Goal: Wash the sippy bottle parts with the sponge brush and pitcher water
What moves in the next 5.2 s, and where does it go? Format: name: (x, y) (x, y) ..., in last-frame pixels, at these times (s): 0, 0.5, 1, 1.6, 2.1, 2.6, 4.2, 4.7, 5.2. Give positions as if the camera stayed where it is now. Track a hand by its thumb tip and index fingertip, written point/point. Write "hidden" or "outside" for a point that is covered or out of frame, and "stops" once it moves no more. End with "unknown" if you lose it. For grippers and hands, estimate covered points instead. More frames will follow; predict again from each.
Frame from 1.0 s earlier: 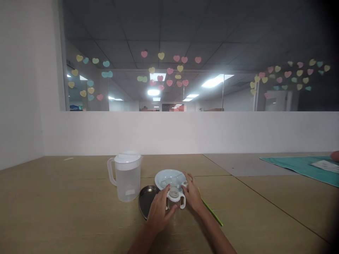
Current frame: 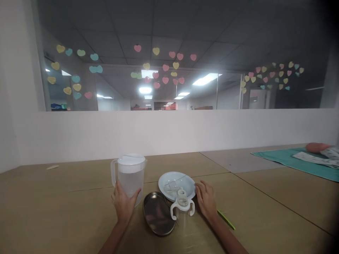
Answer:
translucent pitcher with white lid: (131, 180) (145, 172) (142, 172) (154, 176) (133, 175) (135, 180) stops
yellow sponge brush with green handle: (220, 214) (220, 214) (220, 214) (220, 214) (211, 203) (216, 184) (194, 182) stops
clear straw with white weighted ball: hidden hidden hidden hidden (172, 189) (172, 189) (176, 168) (168, 189) (161, 212)
left hand: (137, 186)/(118, 178) (142, 182)/(139, 170) (138, 183)/(139, 172) (147, 188)/(141, 174) (138, 185)/(121, 177) (150, 186)/(143, 176) (176, 166)/(172, 163) unknown
right hand: (197, 188)/(194, 185) (199, 189)/(199, 190) (202, 190)/(201, 188) (204, 191)/(201, 186) (210, 196)/(206, 190) (220, 193)/(217, 192) (199, 187)/(197, 190) (200, 187)/(201, 190) (201, 187)/(199, 188)

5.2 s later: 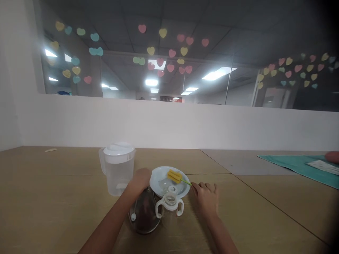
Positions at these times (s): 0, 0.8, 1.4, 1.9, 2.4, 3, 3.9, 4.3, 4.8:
yellow sponge brush with green handle: (185, 181) (185, 182) (185, 184) (187, 183) (186, 184) (189, 179) (199, 175) (196, 183) (185, 188)
clear bottle cap: (164, 183) (170, 171) (144, 193) (146, 205) stops
clear silicone nipple: hidden hidden (164, 190) (164, 190) (166, 189) (156, 175) (147, 202) (146, 210) (146, 210)
white screw collar ring: (172, 190) (172, 190) (172, 190) (172, 190) (172, 190) (172, 190) (172, 190) (172, 190) (160, 188)
left hand: (155, 180)/(155, 180) (169, 164)/(169, 163) (144, 194)/(149, 183) (150, 187)/(155, 180) (166, 188)/(166, 192) (158, 176)/(157, 175) (146, 204)/(147, 201) (147, 199)/(150, 195) (162, 189)/(161, 185)
right hand: (194, 185)/(192, 186) (195, 185)/(194, 189) (196, 185)/(195, 192) (197, 186)/(196, 192) (196, 186)/(195, 193) (198, 184)/(198, 182) (214, 179)/(211, 180) (208, 178)/(200, 182) (201, 176)/(192, 183)

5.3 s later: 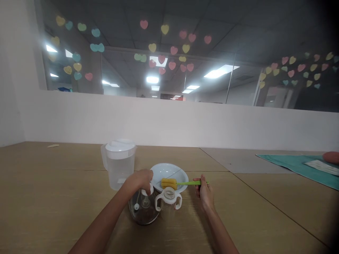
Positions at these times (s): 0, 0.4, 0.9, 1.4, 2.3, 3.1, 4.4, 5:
yellow sponge brush with green handle: (184, 183) (183, 184) (187, 182) (189, 179) (184, 180) (193, 187) (182, 192) (182, 192)
clear sippy bottle with white handles: (169, 203) (169, 203) (170, 211) (173, 194) (155, 171) (181, 194) (175, 209) (175, 209)
clear straw with white weighted ball: (138, 200) (138, 200) (138, 200) (138, 200) hidden hidden (136, 196) (136, 180)
white screw collar ring: (150, 189) (147, 204) stops
thin wire straw brush: (171, 174) (171, 174) hidden hidden hidden hidden (163, 177) (182, 173)
left hand: (150, 194)/(152, 181) (151, 206)/(151, 193) (167, 218)/(175, 197) (171, 200)/(176, 184) (164, 178)/(165, 170) (190, 192)/(179, 173) (141, 184)/(141, 183) (141, 178)/(140, 178)
right hand: (203, 173)/(194, 180) (201, 172)/(193, 180) (208, 175)/(200, 180) (210, 177)/(205, 180) (202, 177)/(193, 180) (195, 184)/(194, 187) (171, 175)/(168, 176) (183, 170)/(185, 168)

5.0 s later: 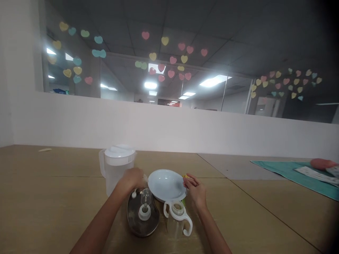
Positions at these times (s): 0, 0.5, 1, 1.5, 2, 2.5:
clear straw with white weighted ball: (137, 188) (165, 172) (166, 176) (160, 172) (162, 172) (167, 173)
thin wire straw brush: (185, 181) (178, 176) (174, 175) (176, 176) stops
left hand: (142, 185)/(140, 185) (166, 173)/(167, 173) (168, 177)/(168, 177) (169, 176)/(169, 177) (171, 175)/(172, 175) (172, 175)/(172, 177)

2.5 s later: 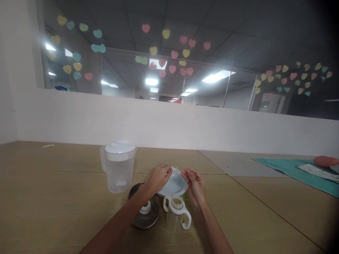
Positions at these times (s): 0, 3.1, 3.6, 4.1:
clear straw with white weighted ball: (167, 169) (168, 184) (172, 181) hidden
thin wire straw brush: (177, 171) hidden (189, 169) hidden
right hand: (188, 170)/(190, 170) (180, 174)/(182, 175) stops

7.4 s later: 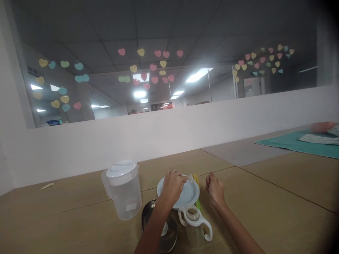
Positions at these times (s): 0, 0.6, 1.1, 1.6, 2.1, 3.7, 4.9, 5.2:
clear straw with white weighted ball: (184, 176) (184, 175) (176, 180) (179, 194) (179, 176) (194, 224) stops
white screw collar ring: (164, 229) (164, 229) (164, 229) (164, 229) (164, 229) (162, 206) (198, 183) (194, 180)
thin wire straw brush: (202, 177) (210, 182) (209, 186) (193, 184) (190, 186) (185, 191) hidden hidden
left hand: (185, 179)/(189, 178) (185, 179)/(189, 179) (172, 178)/(176, 179) (175, 194)/(179, 195) (179, 170)/(181, 167) (160, 199)/(162, 196) (189, 185)/(190, 187) (191, 195)/(184, 176)
right hand: (209, 169)/(209, 183) (221, 172)/(217, 182) (225, 176)/(218, 185) (208, 176)/(203, 186) (200, 179)/(197, 186) (198, 175)/(196, 181) (199, 179)/(194, 175) (194, 179)/(194, 172)

